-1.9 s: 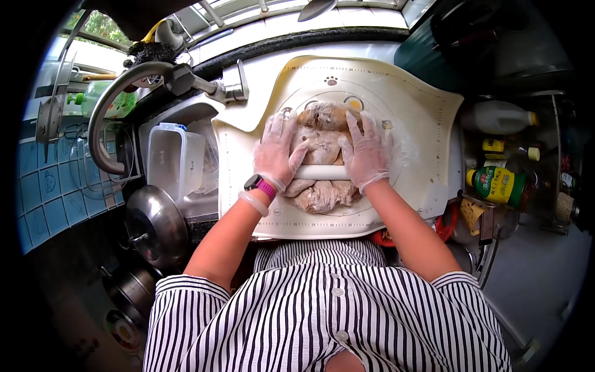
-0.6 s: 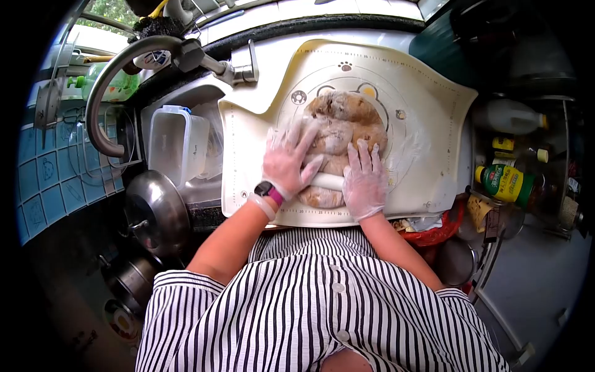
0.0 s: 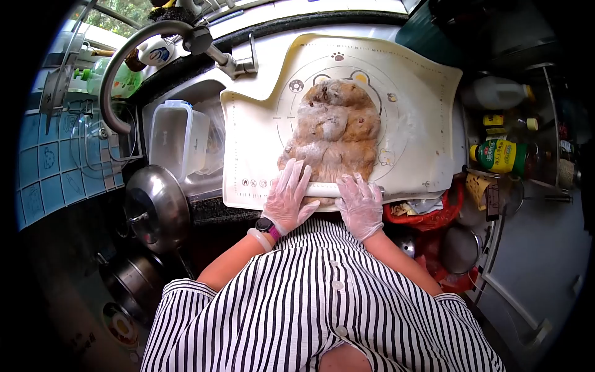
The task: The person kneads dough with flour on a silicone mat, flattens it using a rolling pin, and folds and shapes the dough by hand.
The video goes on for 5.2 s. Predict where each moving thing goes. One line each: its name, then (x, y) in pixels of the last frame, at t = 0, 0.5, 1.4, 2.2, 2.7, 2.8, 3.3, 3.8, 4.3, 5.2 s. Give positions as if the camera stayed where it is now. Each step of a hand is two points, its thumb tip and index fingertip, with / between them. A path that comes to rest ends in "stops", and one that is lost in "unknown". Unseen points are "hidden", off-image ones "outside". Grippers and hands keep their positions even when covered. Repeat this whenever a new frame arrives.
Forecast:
white rolling pin: (325, 190) (339, 133) (335, 139) (340, 98) (339, 78) (339, 84) (335, 98) (336, 93) (392, 103) (393, 84)
left hand: (316, 204)/(307, 168) (325, 131)/(319, 98) (329, 156)/(313, 112) (323, 67)/(317, 56) (326, 35)/(317, 43) (326, 47)/(316, 46) (327, 81)/(317, 59) (331, 79)/(316, 61) (295, 74)/(298, 75) (328, 90)/(325, 81)
right hand: (341, 204)/(340, 180) (353, 143)/(357, 114) (345, 163)/(356, 131) (357, 81)/(362, 61) (359, 42)/(362, 29) (356, 55)/(363, 39) (340, 94)/(352, 67) (342, 85)/(352, 62) (407, 126)/(411, 108) (351, 92)/(357, 74)

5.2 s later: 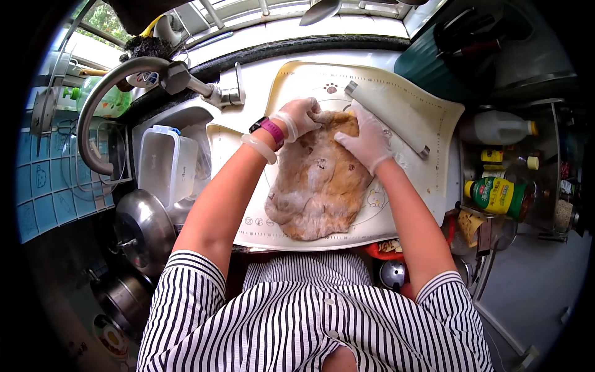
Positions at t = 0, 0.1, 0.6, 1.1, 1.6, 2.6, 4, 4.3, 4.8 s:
brown floured dough: (320, 177) (320, 177) (320, 182) (318, 195) (314, 199) (321, 210) (319, 212) (321, 216) (318, 209)
left hand: (318, 126)/(315, 115) (313, 125)/(316, 118) (318, 135)/(319, 117) (300, 162)/(322, 152) (304, 165)/(310, 158) (295, 207)/(295, 180) (307, 225)/(321, 208) (307, 245)/(323, 223) (311, 217)/(314, 189)
right hand: (342, 130)/(350, 109) (340, 131)/(342, 117) (339, 138)/(347, 128) (345, 181)/(342, 168) (345, 187)/(340, 169) (360, 220)/(359, 201) (331, 222)/(326, 209) (331, 238)/(327, 207) (333, 203)/(332, 197)

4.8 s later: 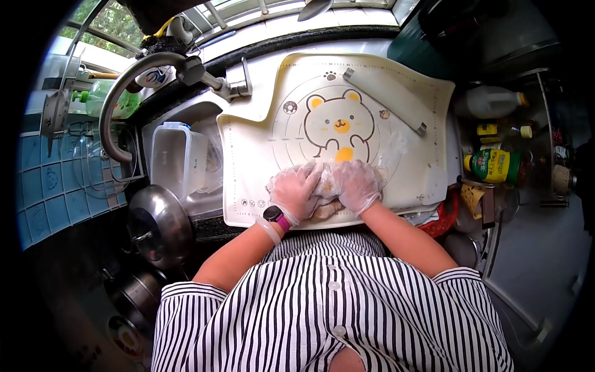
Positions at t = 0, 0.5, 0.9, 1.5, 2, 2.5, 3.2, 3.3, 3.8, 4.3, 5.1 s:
brown floured dough: (326, 186) (327, 195) (322, 201) (340, 160) (345, 160) (349, 164) (340, 176) (338, 175) (345, 169) (345, 168) (353, 155)
white rolling pin: (385, 101) (385, 101) (385, 101) (385, 101) (387, 98) (389, 125) (349, 152) (352, 155) (360, 146) (360, 147) (366, 125)
left hand: (320, 193)/(321, 165) (317, 213)/(322, 186) (314, 220)/(307, 183) (334, 181)/(329, 144) (347, 182)/(341, 147) (337, 165)/(319, 135) (341, 122)/(328, 112) (339, 126)/(334, 121) (360, 109)/(363, 90) (353, 136)/(357, 111) (362, 98)/(367, 79)
right hand: (340, 180)/(338, 175) (343, 196)/(331, 183) (347, 200)/(337, 194) (357, 159)/(343, 139) (405, 124)/(412, 108) (403, 161)/(407, 151) (373, 183)/(371, 153) (378, 172)/(388, 146) (398, 137)/(407, 117) (375, 156)/(388, 137) (395, 114)/(403, 99)

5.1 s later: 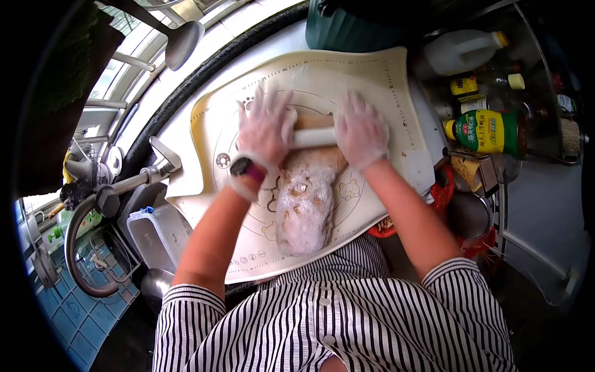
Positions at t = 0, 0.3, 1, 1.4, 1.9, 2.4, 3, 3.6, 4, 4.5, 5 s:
brown floured dough: (309, 184) (307, 174) (307, 178) (307, 183) (307, 180) (308, 185) (309, 172) (312, 177) stops
white rolling pin: (313, 138) (305, 113) (309, 135) (314, 155) (306, 143) (307, 204) (307, 183) (310, 162) (312, 153) (316, 218) (308, 213)
left hand: (292, 116)/(289, 88) (283, 83)/(272, 65) (278, 104)/(270, 84) (289, 139)/(280, 113) (267, 126)/(261, 136) (271, 168)/(264, 184) (275, 155)/(266, 168) (272, 136)/(265, 152) (271, 123)/(267, 140) (281, 196)/(269, 204) (285, 221)/(280, 200)
right hand: (340, 116)/(344, 92) (333, 86)/(329, 65) (334, 96)/(329, 76) (332, 140)/(335, 107) (324, 150)/(329, 108) (327, 204)/(349, 197) (337, 161)/(342, 167) (338, 145)/(344, 151) (340, 130)/(346, 137) (342, 197)/(355, 202) (334, 190)/(342, 194)

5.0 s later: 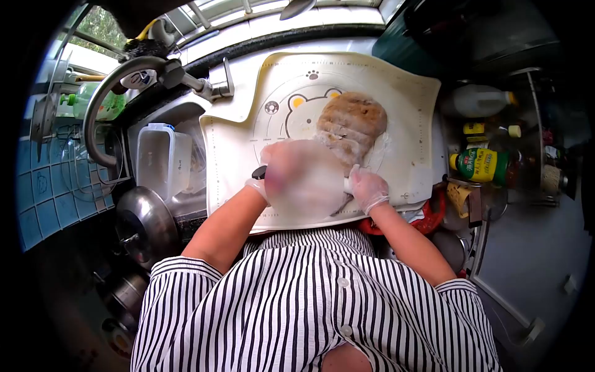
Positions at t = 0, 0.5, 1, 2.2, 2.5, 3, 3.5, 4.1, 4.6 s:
white rolling pin: (324, 180) (333, 167) (328, 192) (323, 178) (322, 182) (314, 197) (333, 172) (341, 162) (351, 138)
left hand: (306, 176)/(308, 156) (317, 155)/(319, 145) (306, 149)/(293, 166) (303, 147)/(294, 157) (304, 147)/(293, 157) (295, 167)/(288, 175) (312, 135)/(300, 143) (321, 116)/(308, 126) (334, 100)/(321, 104)
right hand: (352, 169)/(354, 179) (361, 156)/(363, 172) (356, 176)/(358, 192) (352, 177)/(354, 180) (351, 173)/(355, 180) (342, 195)/(345, 199) (367, 165)/(370, 177) (369, 157)/(371, 167) (374, 136)/(373, 148)

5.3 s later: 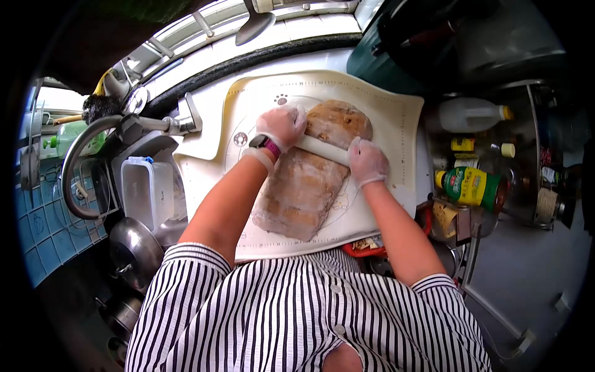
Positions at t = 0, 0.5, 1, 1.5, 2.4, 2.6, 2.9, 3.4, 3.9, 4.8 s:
brown floured dough: (311, 171) (313, 167) (315, 172) (315, 172) (313, 177) (313, 193) (307, 232) (316, 204) (322, 196) (322, 194)
white rolling pin: (324, 150) (332, 141) (351, 128) (370, 137) (397, 156) stops
left hand: (303, 111)/(292, 124) (310, 95)/(301, 113) (327, 81)/(317, 102) (288, 109)/(275, 118) (293, 206)/(288, 200) (287, 214)/(301, 211) (275, 236)/(299, 233) (310, 180)/(310, 164) (320, 169)/(323, 148) (321, 214)/(308, 174)
right hand: (355, 140)/(356, 150) (362, 131)/(362, 143) (388, 121)/(387, 130) (405, 132)/(400, 144) (309, 237)/(304, 204) (320, 236)/(320, 208) (340, 248)/(321, 225) (318, 174)/(328, 149) (324, 156)/(328, 147) (320, 203)/(327, 182)

